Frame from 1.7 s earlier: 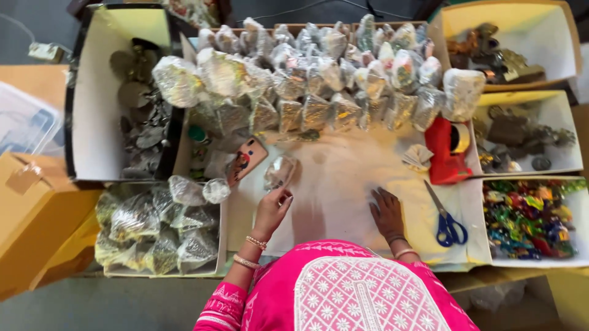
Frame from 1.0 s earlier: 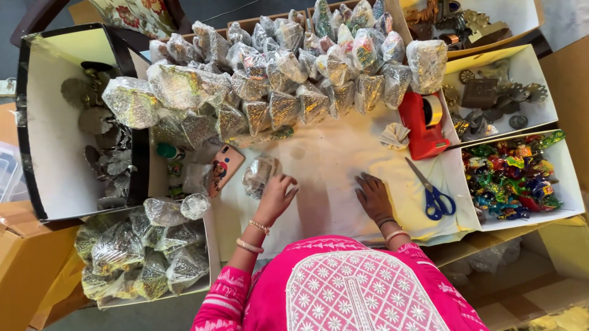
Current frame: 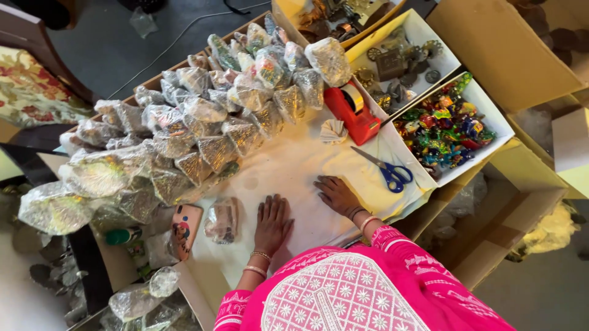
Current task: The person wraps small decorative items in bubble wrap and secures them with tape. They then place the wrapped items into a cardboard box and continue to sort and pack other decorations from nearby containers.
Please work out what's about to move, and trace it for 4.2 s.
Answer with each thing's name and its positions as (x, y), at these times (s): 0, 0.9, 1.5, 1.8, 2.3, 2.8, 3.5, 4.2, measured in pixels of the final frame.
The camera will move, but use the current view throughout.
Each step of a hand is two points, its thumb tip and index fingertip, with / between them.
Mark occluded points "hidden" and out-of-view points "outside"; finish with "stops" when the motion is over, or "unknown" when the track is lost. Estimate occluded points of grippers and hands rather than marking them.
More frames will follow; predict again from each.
left hand: (292, 219)/(282, 198) (292, 219)/(283, 200) (281, 208)/(272, 190) (284, 180)/(276, 164) (281, 185)/(273, 169) (282, 189)/(273, 173) stops
right hand: (321, 195)/(315, 182) (320, 189)/(316, 172) (315, 155)/(317, 137) (322, 163)/(317, 158) (386, 39)/(380, 42) (352, 25)/(360, 4) (312, 57)/(292, 50) outside/(342, 2)

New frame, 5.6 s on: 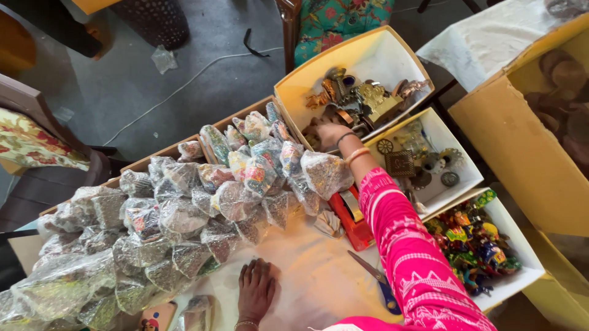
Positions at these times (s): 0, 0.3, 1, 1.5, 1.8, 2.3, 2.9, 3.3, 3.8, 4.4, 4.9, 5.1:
brass figurine on dark base: (313, 134) (316, 133) (324, 130) (321, 130) (319, 131) (333, 107) (396, 137) (394, 157) (379, 155) (369, 163) stops
large gold idol figurine: (378, 99) (378, 99) (378, 99) (378, 99) (378, 99) (378, 99) (378, 99) (378, 99) (378, 99) (380, 95) (394, 90) (403, 137)
right hand: (324, 151)/(306, 131) (322, 150)/(309, 129) (322, 147)/(317, 129) (321, 148)/(317, 130) (319, 146)/(313, 126) (327, 105)/(338, 95) (393, 136)/(403, 123) (380, 161)/(397, 146) (367, 164)/(378, 149) (369, 109)/(392, 83) (379, 109)/(403, 80) (394, 159)/(403, 121)

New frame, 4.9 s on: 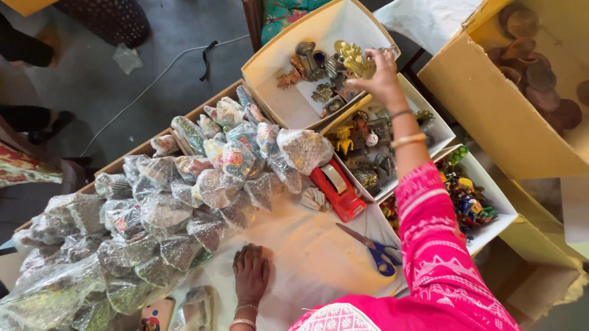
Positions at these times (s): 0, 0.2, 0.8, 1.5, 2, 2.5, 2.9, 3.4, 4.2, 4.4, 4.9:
large gold idol figurine: (356, 61) (367, 105) (361, 149) stops
ribbed silver figurine: (335, 68) (335, 68) (335, 68) (335, 68) (337, 64) (331, 66) (326, 69) (385, 62) (426, 151) (422, 150) (427, 151)
right hand: (347, 84)/(366, 52) (366, 131)/(371, 92) (371, 127)/(375, 127) (344, 87)/(351, 51) (336, 84)/(348, 61) (335, 79)/(340, 58) (331, 78)/(330, 64) (381, 68)/(392, 54) (415, 144)/(415, 137) (413, 141)/(413, 137) (422, 141)/(416, 141)

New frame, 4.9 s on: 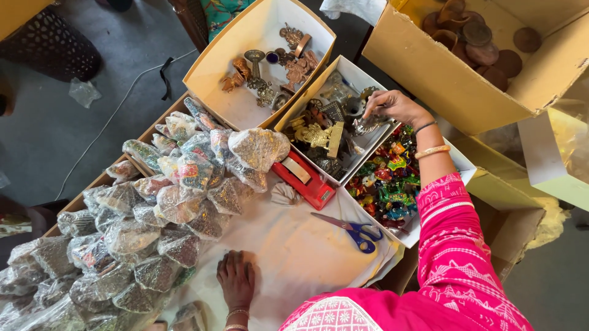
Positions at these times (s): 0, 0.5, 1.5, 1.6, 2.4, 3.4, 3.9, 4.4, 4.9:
small ornate brass ornament: (265, 96) (265, 96) (265, 96) (265, 96) (263, 76) hidden hidden hidden hidden
brass candlestick and copper figurine: (248, 67) (248, 67) (248, 67) (248, 67) (248, 67) (248, 67) (253, 64) (255, 69) (301, 55)
right hand: (372, 115)/(367, 116) (373, 119)/(366, 118) (330, 101)/(337, 101) (317, 89)/(323, 87) (279, 85)/(277, 74) (295, 54)/(296, 44) (262, 97)/(238, 72) (252, 93)/(244, 79) (297, 79)/(294, 59)

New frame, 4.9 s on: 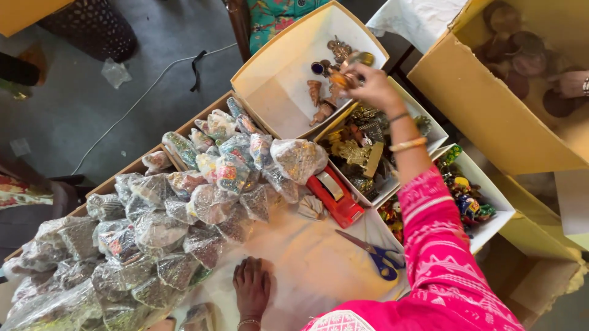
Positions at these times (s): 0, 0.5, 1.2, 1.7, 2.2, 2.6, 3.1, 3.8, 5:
brass candlestick and copper figurine: (350, 73) (359, 128) hidden hidden hidden hidden hidden hidden hidden
copper idols with round bases: (341, 51) (341, 51) (341, 51) (341, 51) (325, 58) (325, 61) (314, 67) (297, 85) (393, 113)
right hand: (341, 95)/(341, 75) (362, 136)/(360, 118) (315, 92)/(313, 57) (314, 99)/(308, 72) (316, 71)/(327, 57) (321, 81)/(334, 48) (314, 81)/(308, 60) (300, 105)/(291, 72) (374, 106)/(387, 89)

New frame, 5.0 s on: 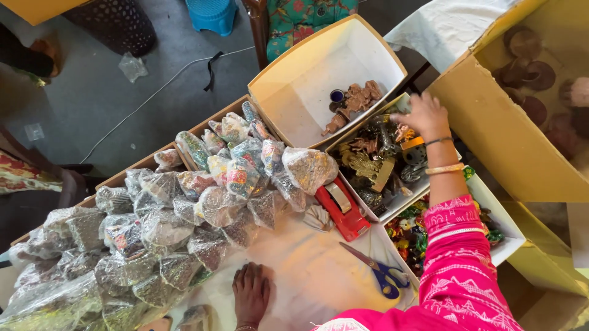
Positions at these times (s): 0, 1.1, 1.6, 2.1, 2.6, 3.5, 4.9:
copper figurines with pedestal: (335, 123) (334, 121) (333, 118) (330, 112) (347, 101) (389, 175) hidden
small flat copper figurines: (362, 97) (362, 97) (362, 97) (362, 97) (362, 97) (362, 97) (350, 99)
right hand: (391, 122)/(406, 105) (341, 128)/(334, 109) (340, 128)/(331, 117) (339, 124)/(332, 107) (350, 113)/(354, 95) (388, 173)/(389, 163) (355, 105)/(348, 96)

